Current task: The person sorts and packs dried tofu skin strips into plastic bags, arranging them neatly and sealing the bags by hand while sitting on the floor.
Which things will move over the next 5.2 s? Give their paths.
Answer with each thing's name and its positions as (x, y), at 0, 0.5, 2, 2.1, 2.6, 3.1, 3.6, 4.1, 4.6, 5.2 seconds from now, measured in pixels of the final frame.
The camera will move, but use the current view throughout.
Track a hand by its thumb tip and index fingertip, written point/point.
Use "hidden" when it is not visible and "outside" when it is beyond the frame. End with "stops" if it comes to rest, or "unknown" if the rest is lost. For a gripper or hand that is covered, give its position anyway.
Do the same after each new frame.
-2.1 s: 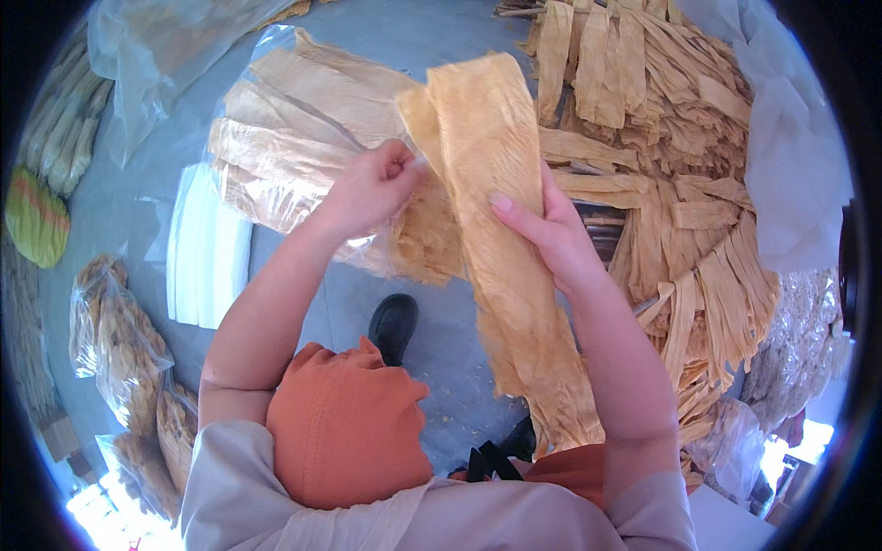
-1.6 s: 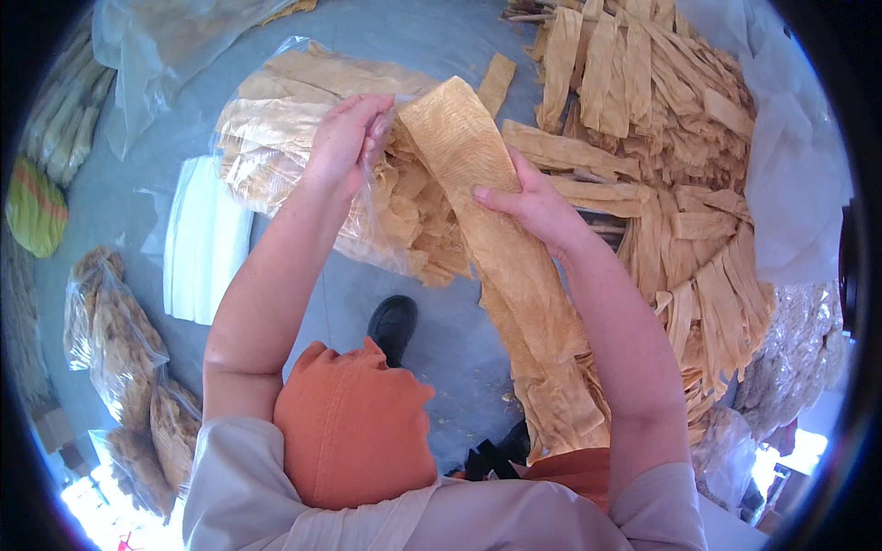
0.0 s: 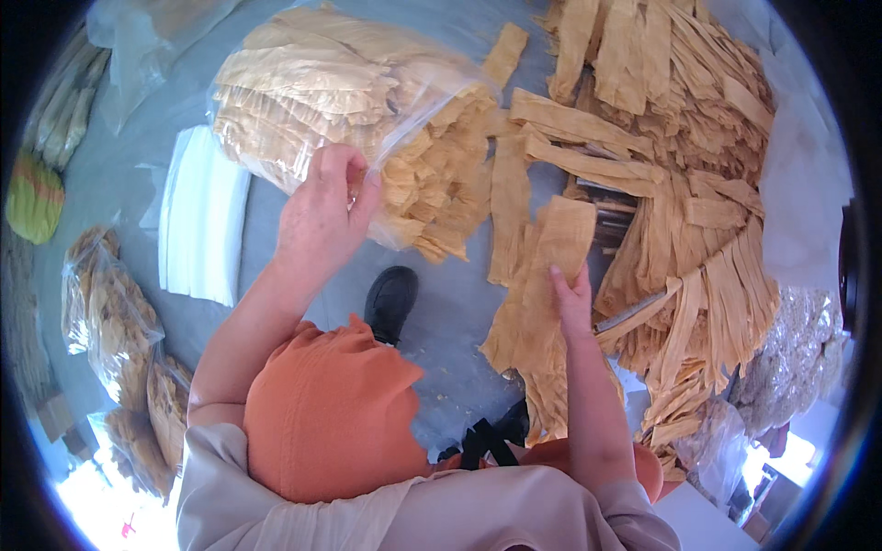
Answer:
clear plastic bag filled with tofu skin: (345, 117) (326, 106) (351, 118) (343, 115) (356, 115) (362, 116) (367, 117) (372, 121) (369, 124) (343, 114)
long wide bundle of tofu skin strips: (542, 282) (433, 236) (403, 200) (403, 192) (400, 170) (397, 205) (354, 179) (347, 188) (330, 189) hidden
left hand: (373, 180)/(359, 164) (338, 146)/(334, 151) (304, 98)/(307, 93) (221, 56)/(213, 60) (239, 54)/(248, 60) (259, 17)/(252, 18) (270, 18)/(266, 24) (274, 21)/(279, 25) (280, 10)/(285, 21) (245, 38)/(257, 54)
right hand: (556, 269)/(564, 251) (429, 218)/(438, 172) (448, 217)/(436, 185) (450, 223)/(434, 192) (451, 203)/(429, 167) (484, 291)/(490, 247) (459, 256)/(460, 212) (439, 280)/(446, 241) (426, 269)/(441, 240) (393, 112)/(409, 98)

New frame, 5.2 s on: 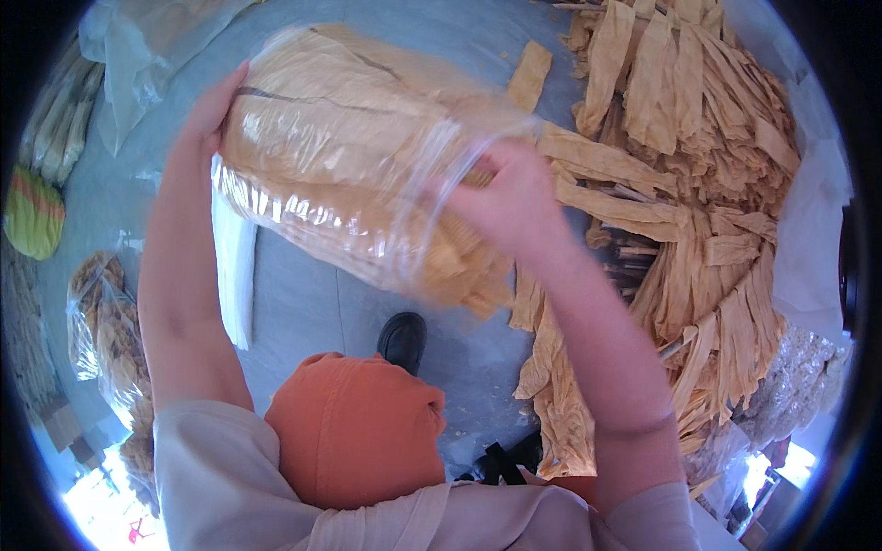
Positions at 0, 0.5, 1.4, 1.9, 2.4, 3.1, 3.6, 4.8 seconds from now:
clear plastic bag filled with tofu skin: (365, 158) (387, 161) (378, 153) stops
wide folded tofu skin strip: hidden hidden hidden hidden (574, 399) (561, 402) (684, 363) (528, 349)
left hand: (247, 65)/(262, 81) (220, 69)/(225, 75) (394, 313)/(403, 308) (403, 363)/(405, 368) (406, 351)/(408, 356) (424, 337)/(426, 333) (498, 402)/(527, 369) (538, 305)/(539, 253)
right hand: (433, 188)/(448, 163) (534, 181)/(548, 137) (572, 328)/(567, 315) (549, 385)/(557, 373) (553, 392)/(570, 373) (568, 405)/(586, 387) (646, 387)/(658, 363) (544, 361)/(573, 314)

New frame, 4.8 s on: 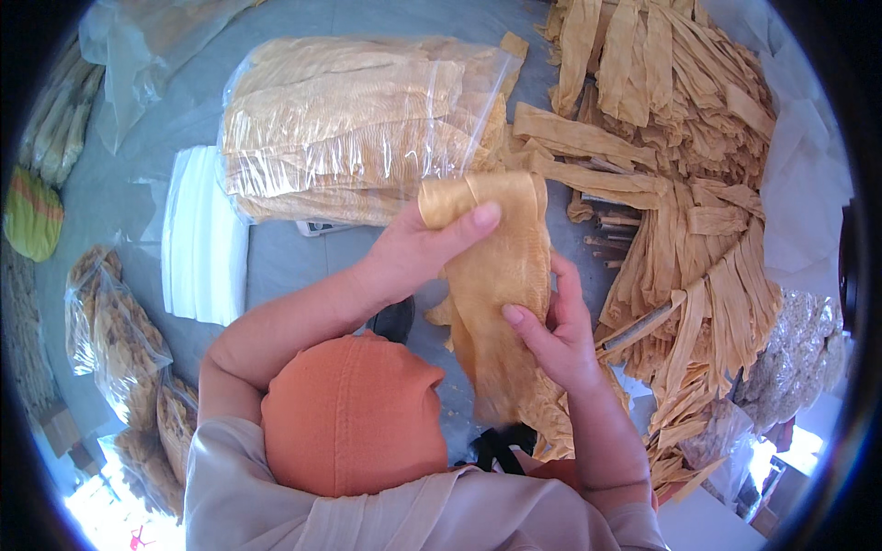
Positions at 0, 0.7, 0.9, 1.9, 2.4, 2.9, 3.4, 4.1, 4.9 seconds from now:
clear plastic bag filled with tofu skin: (361, 131) (361, 131) (360, 130) (358, 131) (353, 130) (355, 128) (364, 132) (374, 134) (378, 144)
wide folded tofu skin strip: (499, 282) (520, 268) (522, 266) (522, 257) (529, 248) (524, 251) (495, 254) (438, 225) (381, 200)
left hand: (497, 224)/(501, 191) (459, 216)/(433, 193) (458, 216)/(432, 193) (446, 201)/(433, 193) (431, 192)/(425, 190) (430, 195)/(429, 187) (458, 209)/(465, 195) (420, 175)/(423, 158) (219, 131)/(237, 138)
right hand: (517, 298)/(542, 252) (528, 279)/(543, 239) (526, 274)/(539, 230) (530, 267)/(517, 235) (537, 258)/(525, 219) (534, 239)/(517, 197) (476, 236)/(463, 210) (502, 264)/(506, 232) (486, 241)/(497, 214)

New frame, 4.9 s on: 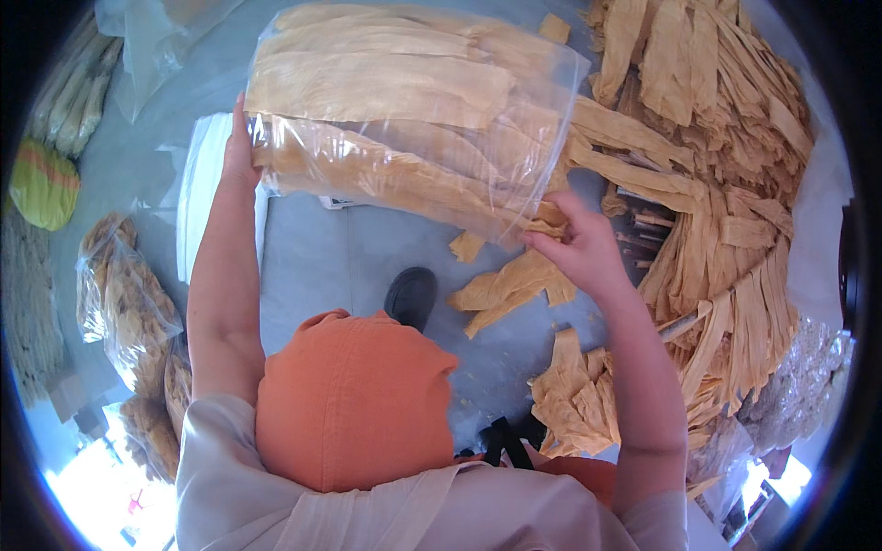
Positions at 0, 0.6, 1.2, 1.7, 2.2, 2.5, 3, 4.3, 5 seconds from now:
clear plastic bag filled with tofu skin: (411, 117) (395, 86) (400, 91) (400, 91) (403, 75) (402, 77) (405, 77) (424, 98) (424, 98)
wide folded tofu skin strip: (411, 176) (393, 120) (393, 120) (393, 120) hidden hidden hidden hidden hidden
narrow tofu skin strip: hidden hidden hidden hidden (545, 150) (554, 157) (597, 176) (678, 533) hidden
tofu skin strip with forked end: (513, 282) (513, 282) (538, 282) (567, 319) stops
flat tofu skin strip: hidden (502, 219) (502, 219) (571, 228) (571, 237) stops
left hand: (240, 98)/(260, 106) (230, 100)/(249, 95) (442, 289)/(444, 284) (443, 261)/(447, 256) (439, 142)/(457, 105) (442, 150)/(448, 92) (431, 147)/(440, 95) (731, 435)/(749, 375) (394, 161)/(399, 123)
right hand: (522, 230)/(534, 202) (537, 151)/(557, 111) (488, 302)/(482, 265) (542, 286)/(548, 264) (556, 164)/(562, 139) (573, 177)/(577, 161) (649, 215)/(653, 201) (653, 529)/(666, 532) (604, 404)/(610, 385)

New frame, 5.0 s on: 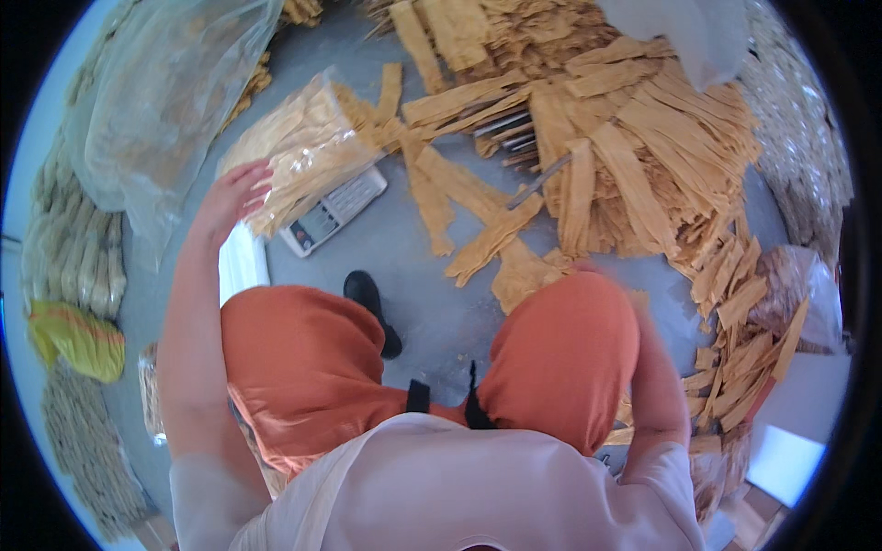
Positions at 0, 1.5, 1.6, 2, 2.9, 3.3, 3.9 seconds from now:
long broad tofu skin strip: (524, 275) (524, 275) (547, 277) (657, 208) (670, 273) stops
long smooth tofu skin strip: (634, 435) (634, 435) (634, 435) (634, 435) (634, 435) (623, 415) (728, 236)
left hand: (260, 169)/(268, 164) (410, 243)/(414, 239) (446, 254)/(449, 249) (585, 315)/(585, 304) (611, 245)/(599, 227) (591, 252)/(592, 245) (651, 260)/(658, 225)
right hand: (573, 285)/(572, 269) (552, 311)/(554, 284) (565, 300)/(572, 280) (659, 212)/(664, 195) (563, 394)/(572, 397) (522, 392)/(533, 393) (746, 284)/(749, 265)

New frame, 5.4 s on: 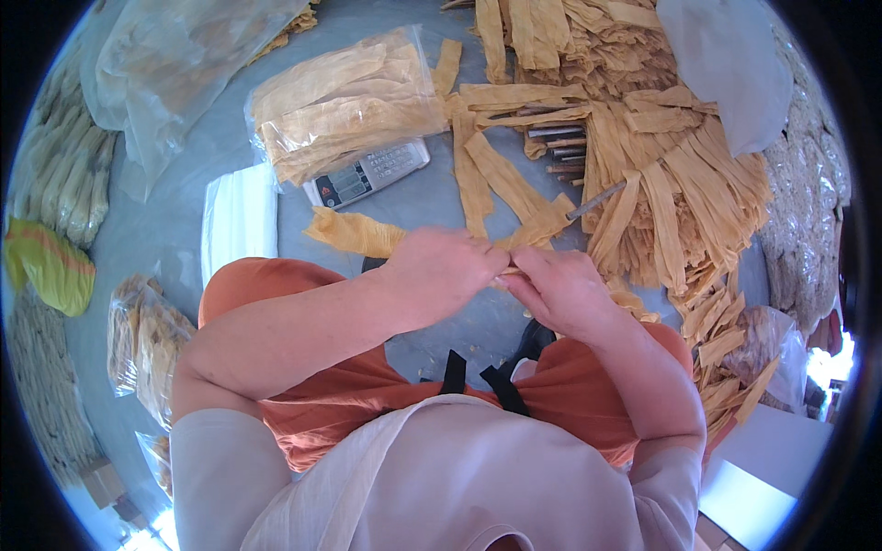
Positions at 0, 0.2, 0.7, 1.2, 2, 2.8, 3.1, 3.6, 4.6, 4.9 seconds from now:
long smooth tofu skin strip: (462, 255) (466, 263) (401, 201) (541, 199) (508, 80) (469, 87) (460, 87) (450, 82) (449, 91) (437, 83)
short torn piece of tofu skin: (620, 296) (623, 296) (575, 255) (560, 297) stops
left hand: (487, 275)/(480, 268) (486, 275)/(474, 267) (463, 169)/(461, 166) (508, 183)/(542, 188) (454, 75)/(451, 81) (415, 90)/(414, 93) (419, 94)/(415, 96) (423, 98)/(415, 98) (391, 122)/(379, 80) (391, 120)/(377, 79)
right hand: (506, 281)/(520, 272) (508, 279)/(521, 275) (617, 180)/(611, 190) (631, 230)/(610, 226) (549, 115)/(542, 111) (499, 94)/(496, 93) (494, 88)/(491, 89) (478, 80)/(475, 81) (467, 92)/(464, 91) (461, 76)/(459, 70)

